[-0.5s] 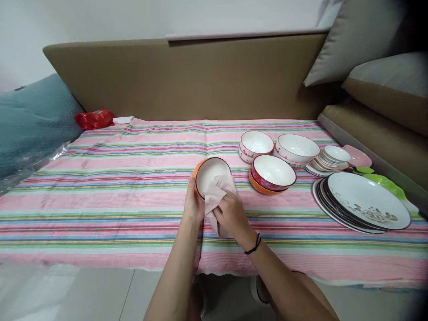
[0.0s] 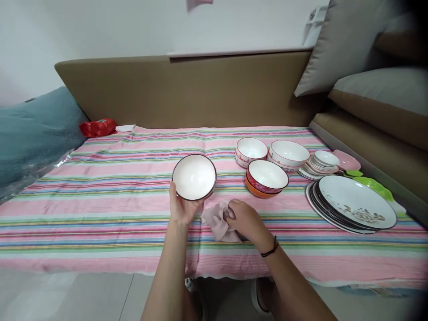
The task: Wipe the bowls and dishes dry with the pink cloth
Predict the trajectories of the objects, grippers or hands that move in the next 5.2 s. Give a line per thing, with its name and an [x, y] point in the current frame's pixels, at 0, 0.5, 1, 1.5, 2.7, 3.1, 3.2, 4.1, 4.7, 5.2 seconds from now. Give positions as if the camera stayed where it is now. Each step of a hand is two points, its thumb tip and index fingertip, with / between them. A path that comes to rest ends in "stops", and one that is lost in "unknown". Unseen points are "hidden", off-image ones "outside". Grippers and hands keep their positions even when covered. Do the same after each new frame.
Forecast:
orange bowl with white inside: [194, 178] [249, 184] [284, 167] [277, 168] [274, 172] stops
left hand: [173, 179]/[186, 170] [217, 185]/[230, 174] [264, 191]/[254, 168] [273, 192]/[263, 172] [270, 199]/[253, 174] [269, 197]/[253, 174] [270, 197]/[253, 173] [253, 188]/[244, 187] [236, 209]/[212, 179] [229, 226]/[199, 186]
right hand: [229, 213]/[228, 215] [260, 186]/[254, 182] [297, 176]/[292, 173] [294, 174]/[286, 174] unknown

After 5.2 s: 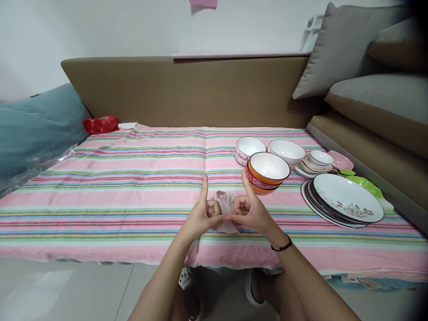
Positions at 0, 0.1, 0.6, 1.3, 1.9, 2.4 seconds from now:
left hand: [228, 216]/[200, 180] [226, 216]/[198, 179] [226, 218]/[197, 180] [228, 215]/[205, 176] [226, 202]/[199, 174] [227, 202]/[201, 175]
right hand: [225, 215]/[242, 172] [227, 214]/[243, 173] [228, 212]/[243, 174] [230, 206]/[246, 170] [232, 203]/[243, 173] [230, 200]/[244, 171]

